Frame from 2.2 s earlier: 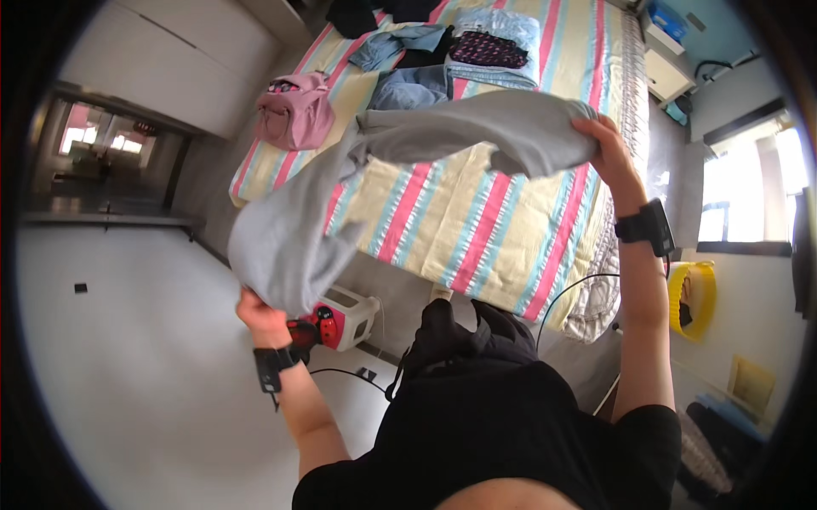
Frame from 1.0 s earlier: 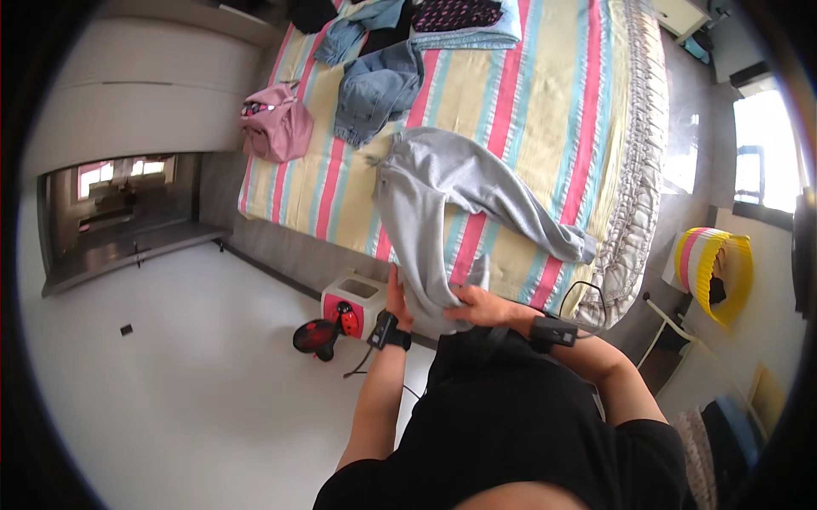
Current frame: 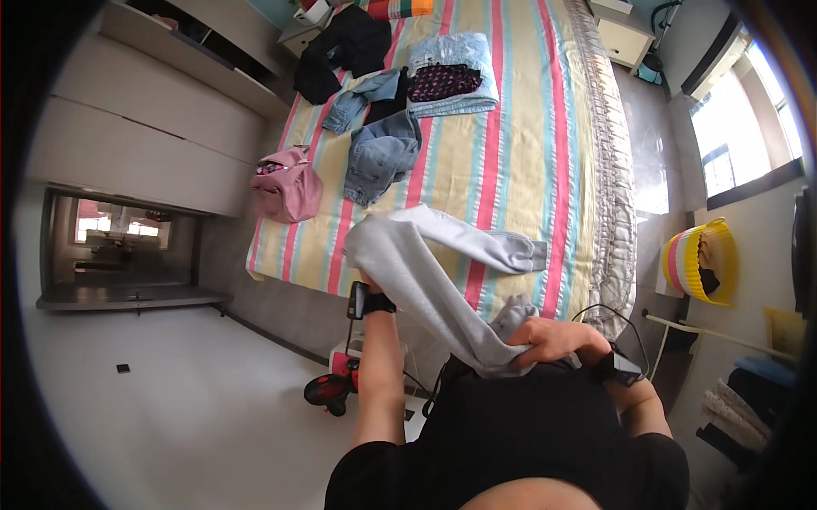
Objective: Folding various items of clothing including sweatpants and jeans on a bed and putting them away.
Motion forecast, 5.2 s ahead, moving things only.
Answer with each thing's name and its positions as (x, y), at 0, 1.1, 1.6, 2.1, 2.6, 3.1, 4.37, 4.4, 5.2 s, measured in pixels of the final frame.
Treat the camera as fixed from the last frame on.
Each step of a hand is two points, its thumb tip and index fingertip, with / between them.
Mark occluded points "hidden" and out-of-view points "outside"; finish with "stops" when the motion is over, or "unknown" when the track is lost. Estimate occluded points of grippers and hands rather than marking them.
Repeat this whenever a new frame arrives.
grey sweatpants: (411, 252) (320, 307) (271, 377) (290, 368) (270, 347) (272, 337) (322, 297) (319, 296) (310, 300)
right hand: (517, 366)/(506, 360) (475, 342)/(456, 309) (370, 295)/(359, 314) (277, 214)/(273, 225) (266, 167)/(252, 162) (252, 164)/(242, 154) (262, 153)/(247, 134) (261, 153)/(246, 132) (254, 162)/(237, 143)

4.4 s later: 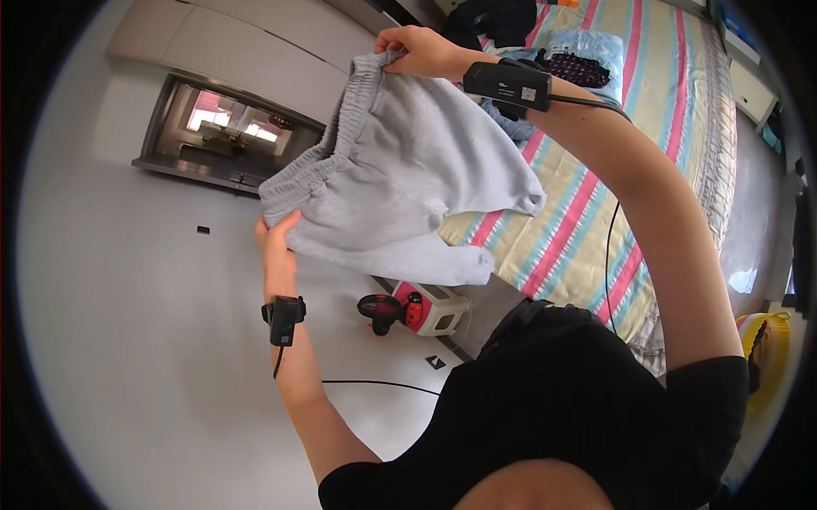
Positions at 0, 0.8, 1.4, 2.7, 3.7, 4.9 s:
grey sweatpants: (400, 185) (390, 180) (243, 229) (153, 300) (174, 279) (252, 280)
left hand: (298, 212)/(285, 198) (275, 217)/(263, 201) (140, 264)/(128, 266) (138, 370)/(89, 360) (152, 356)/(108, 335) (213, 270)/(203, 259)
right hand: (387, 69)/(379, 54) (380, 73)/(370, 58) (192, 82)/(196, 71) (130, 191)/(74, 179) (154, 172)/(100, 165) (200, 258)/(192, 248)

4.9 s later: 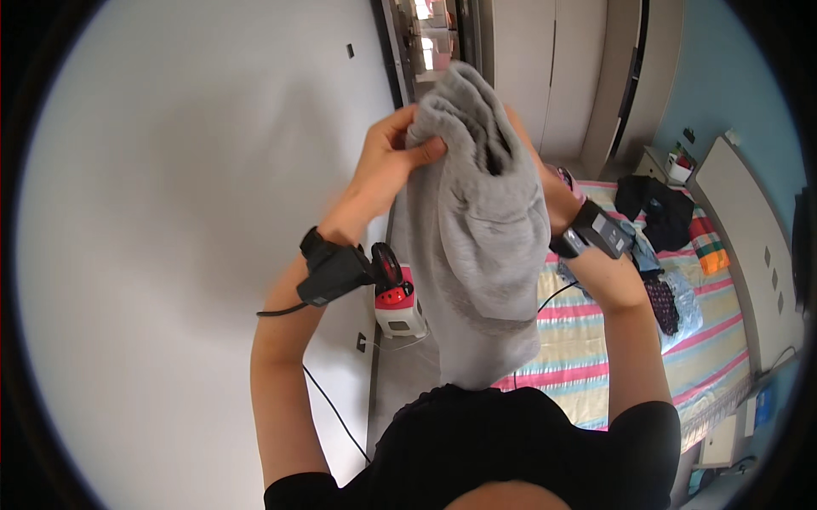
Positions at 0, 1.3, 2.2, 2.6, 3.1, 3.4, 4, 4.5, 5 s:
grey sweatpants: (475, 217) (505, 222) (537, 363) (565, 393) (448, 493) (493, 486) (487, 497) (501, 506) (560, 503)
left hand: (447, 143)/(448, 117) (425, 88)/(403, 70) (480, 318)/(495, 330) (528, 347)/(534, 365) (518, 470)/(527, 479) outside outside outside outside
right hand: (459, 117)/(452, 90) (616, 277)/(595, 273) (595, 352)/(582, 345) (624, 400)/(614, 389) outside/(521, 505) outside outside outside outside

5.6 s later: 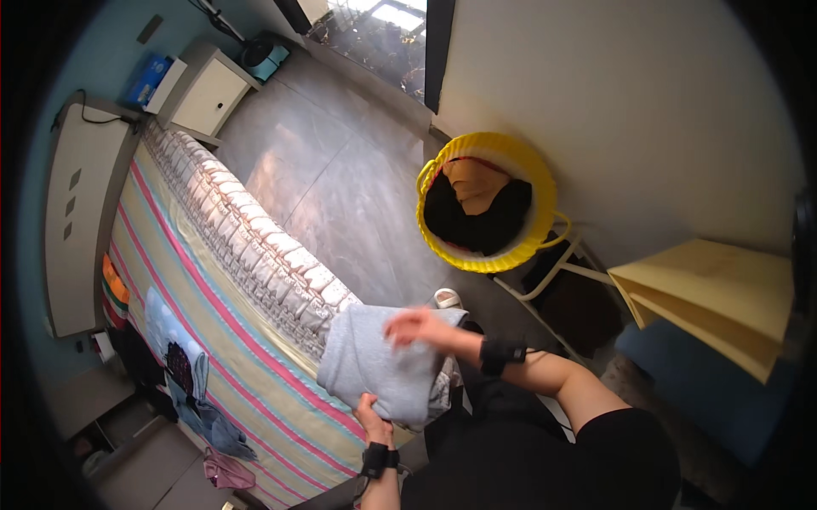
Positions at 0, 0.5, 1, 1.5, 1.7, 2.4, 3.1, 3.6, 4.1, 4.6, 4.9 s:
grey sweatpants: (380, 360) (421, 379) (426, 347) (474, 222) (467, 197) (467, 197) hidden hidden hidden hidden hidden
tan bra: (474, 184) (469, 182) (508, 171) (576, 207) (565, 210) (473, 251) (464, 484) hidden hidden hidden hidden
left hand: (372, 396)/(370, 400) (404, 419)/(387, 410) (405, 384)/(391, 366) (457, 261)/(449, 248) (471, 308)/(468, 302) (402, 417)/(401, 412) (458, 483)/(456, 481) outside outside outside outside
right hand: (397, 334)/(387, 331) (466, 191)/(466, 203) (522, 199)/(513, 190) (587, 242)/(569, 225) (578, 254)/(561, 238) (513, 249)/(500, 240) (372, 485)/(370, 485) (355, 476)/(355, 475) outside outside (274, 504)/(274, 504)

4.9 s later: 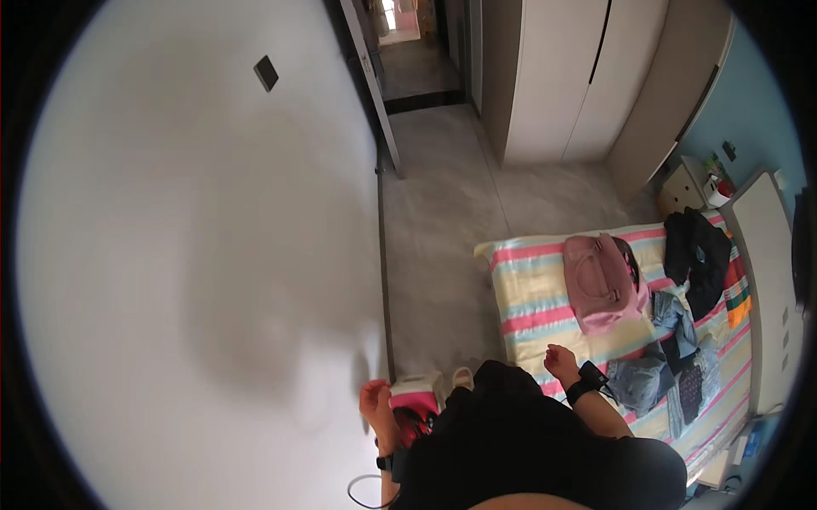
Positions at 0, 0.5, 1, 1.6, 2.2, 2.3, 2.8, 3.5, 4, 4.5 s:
left hand: (385, 388)/(383, 384) (382, 272)/(378, 269) (431, 162)/(431, 160) (498, 151)/(502, 166) (579, 140)/(577, 150) (587, 138)/(585, 146) (620, 148)/(618, 154) (654, 147)/(653, 151) (654, 161)/(649, 165) (664, 167)/(661, 169)
right hand: (551, 347)/(551, 349) (491, 240)/(491, 243) (524, 196)/(523, 198) (546, 192)/(545, 192) (615, 195)/(614, 194) (625, 196)/(623, 196) (631, 222)/(632, 223) (659, 207)/(658, 209) (670, 206)/(668, 208) (678, 232)/(676, 234)

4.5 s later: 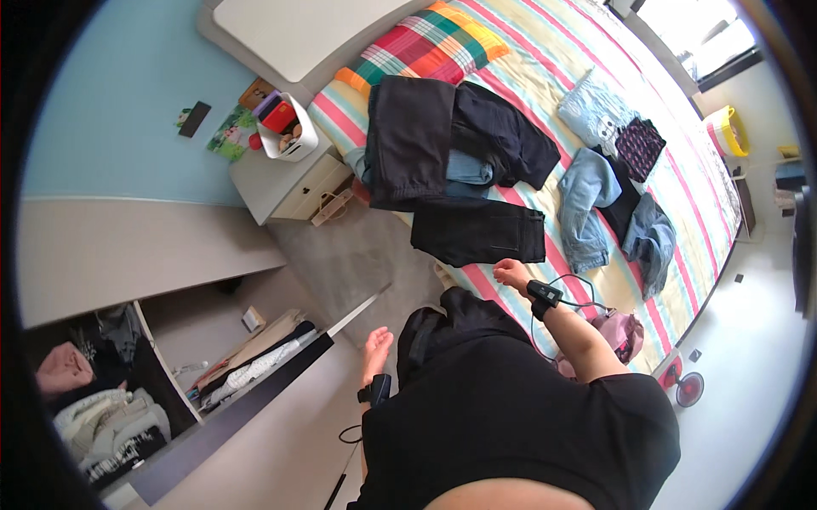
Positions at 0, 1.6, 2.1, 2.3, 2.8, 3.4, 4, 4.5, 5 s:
left hand: (390, 334)/(384, 328) (355, 307)/(320, 327) (352, 313)/(323, 327) (360, 307)/(328, 318) (359, 309)/(330, 312) (364, 309)/(341, 308) stops
right hand: (496, 270)/(494, 269) (526, 253)/(525, 256) (495, 258)/(493, 259) (502, 285)/(501, 286) (500, 291)/(499, 291) stops

